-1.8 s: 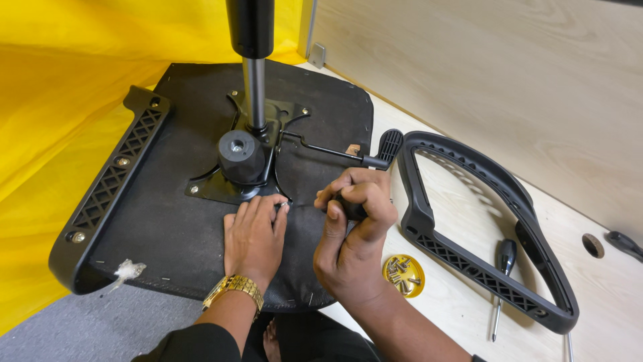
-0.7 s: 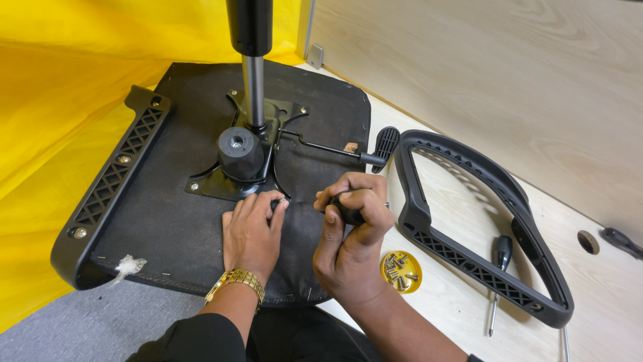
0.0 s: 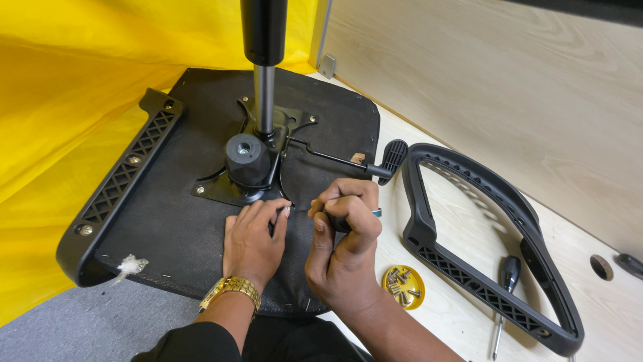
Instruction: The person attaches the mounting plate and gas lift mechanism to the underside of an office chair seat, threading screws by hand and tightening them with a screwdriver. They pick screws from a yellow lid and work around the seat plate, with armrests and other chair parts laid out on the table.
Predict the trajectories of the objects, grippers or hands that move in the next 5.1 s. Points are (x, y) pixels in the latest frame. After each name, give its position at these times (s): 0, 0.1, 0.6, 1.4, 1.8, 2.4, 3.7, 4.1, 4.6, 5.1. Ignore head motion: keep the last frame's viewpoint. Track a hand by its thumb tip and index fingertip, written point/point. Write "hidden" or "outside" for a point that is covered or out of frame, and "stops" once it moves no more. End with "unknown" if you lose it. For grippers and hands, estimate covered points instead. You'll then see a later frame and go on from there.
black-handled screwdriver: (337, 218) (337, 224) (340, 224) (338, 227) (340, 227) (334, 225) (337, 231) (336, 230) (337, 234) (344, 223)
right hand: (321, 211)/(336, 204) (320, 215)/(335, 207) (324, 218)/(339, 210) (321, 219)/(338, 212) (326, 217)/(343, 212) (319, 216)/(333, 208) (321, 225)/(336, 218) (317, 227)/(336, 220) (323, 229)/(340, 223) (328, 220)/(347, 215)

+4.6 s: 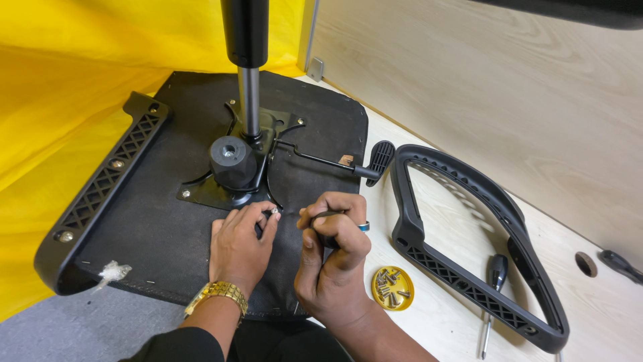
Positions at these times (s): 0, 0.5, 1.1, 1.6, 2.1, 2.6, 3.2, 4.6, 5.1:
black-handled screwdriver: (323, 233) (331, 223) (306, 228) (309, 229) (318, 218) (336, 212) (333, 216) (326, 226) (321, 227)
right hand: (310, 229)/(326, 222) (315, 219)/(333, 214) (292, 224)/(303, 211) (294, 222)/(309, 213) (301, 211)/(317, 199) (320, 204)/(340, 194) (315, 209)/(334, 202) (311, 224)/(328, 216) (305, 228)/(320, 217)

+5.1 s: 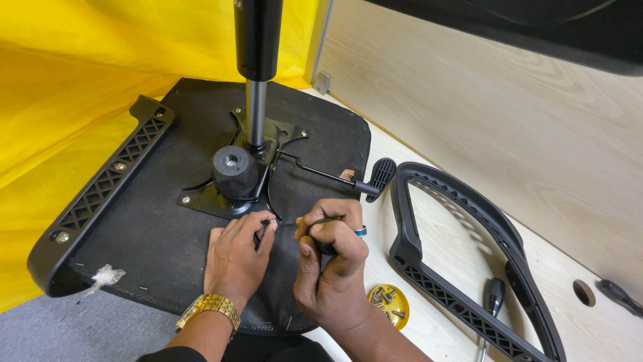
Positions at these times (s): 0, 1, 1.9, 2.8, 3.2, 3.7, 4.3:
black-handled screwdriver: (323, 237) (330, 231) (343, 229) (335, 224) (334, 225) (320, 231) (308, 231)
right hand: (307, 237)/(322, 227) (315, 231)/(332, 222) (326, 229)/(347, 223) (318, 228)/(341, 218) (316, 227)/(338, 218) (303, 230)/(316, 222) (290, 225)/(301, 212)

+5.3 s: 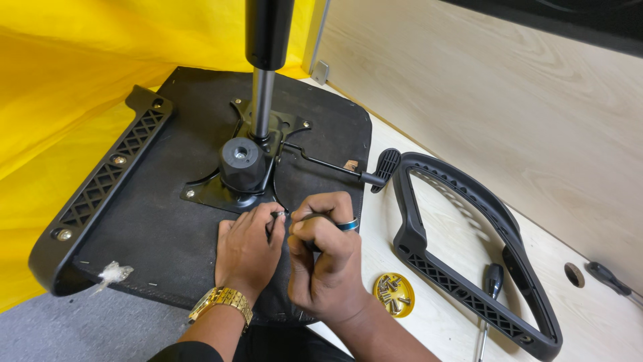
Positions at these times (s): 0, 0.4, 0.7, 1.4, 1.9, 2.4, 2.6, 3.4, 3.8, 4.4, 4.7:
black-handled screwdriver: (311, 242) (346, 224) (350, 226) (364, 218) (363, 215) (337, 232) (334, 234) (343, 217) (351, 218) (350, 223) (357, 223)
right hand: (297, 235)/(300, 226) (333, 225)/(354, 219) (334, 229)/(358, 221) (352, 217)/(373, 207) (350, 212)/(369, 200) (319, 231)/(338, 225) (317, 232)/(336, 228) (329, 217)/(350, 208) (336, 218)/(358, 209) (334, 223)/(358, 214) (340, 224)/(365, 217)

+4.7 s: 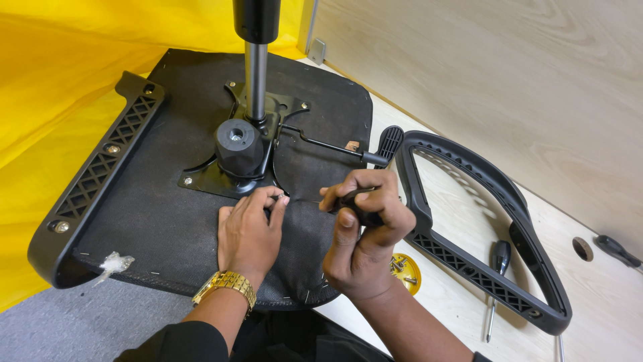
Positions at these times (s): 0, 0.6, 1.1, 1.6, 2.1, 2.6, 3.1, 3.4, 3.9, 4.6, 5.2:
black-handled screwdriver: (358, 207) (346, 214) (342, 217) (335, 219) (342, 215) (336, 224) (340, 233) (340, 232) (410, 176) (408, 251) (427, 283)
small silver screw: (281, 197) (285, 200) (281, 199) (281, 200) (281, 200) (281, 198) (278, 196) (281, 196) (323, 209) (387, 237) hidden
left hand: (285, 200)/(280, 197) (289, 203)/(280, 199) (285, 203)/(279, 199) (286, 204)/(282, 197) (281, 204)/(282, 198) (280, 201)/(279, 196) (283, 197)/(276, 198) (286, 197)/(278, 198) (326, 199)/(320, 203) (390, 228)/(385, 235) (372, 259)/(372, 257)
right hand: (340, 208)/(367, 200) (327, 215)/(354, 208) (324, 219)/(349, 211) (318, 220)/(343, 216) (328, 214)/(350, 206) (321, 222)/(343, 219) (325, 230)/(347, 229) (324, 230)/(344, 227) (377, 150)/(394, 145) (382, 246)/(390, 255) (414, 281)/(420, 291)

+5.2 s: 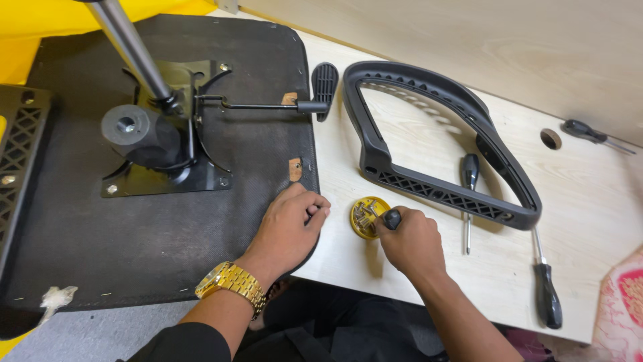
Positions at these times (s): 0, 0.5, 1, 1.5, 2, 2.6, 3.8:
black-handled screwdriver: (390, 219) (381, 223) (357, 229) (325, 239) (245, 236) (163, 214) outside
left hand: (326, 212)/(327, 210) (322, 217)/(323, 212) (292, 229)/(292, 198) (250, 230)/(242, 204) (222, 220)/(222, 206) (206, 219)/(206, 217) (194, 197)/(207, 182)
right hand: (377, 221)/(385, 229) (371, 228)/(380, 227) (345, 234)/(354, 229) (305, 241)/(311, 238) (215, 244)/(228, 231) (129, 212)/(183, 74) unknown

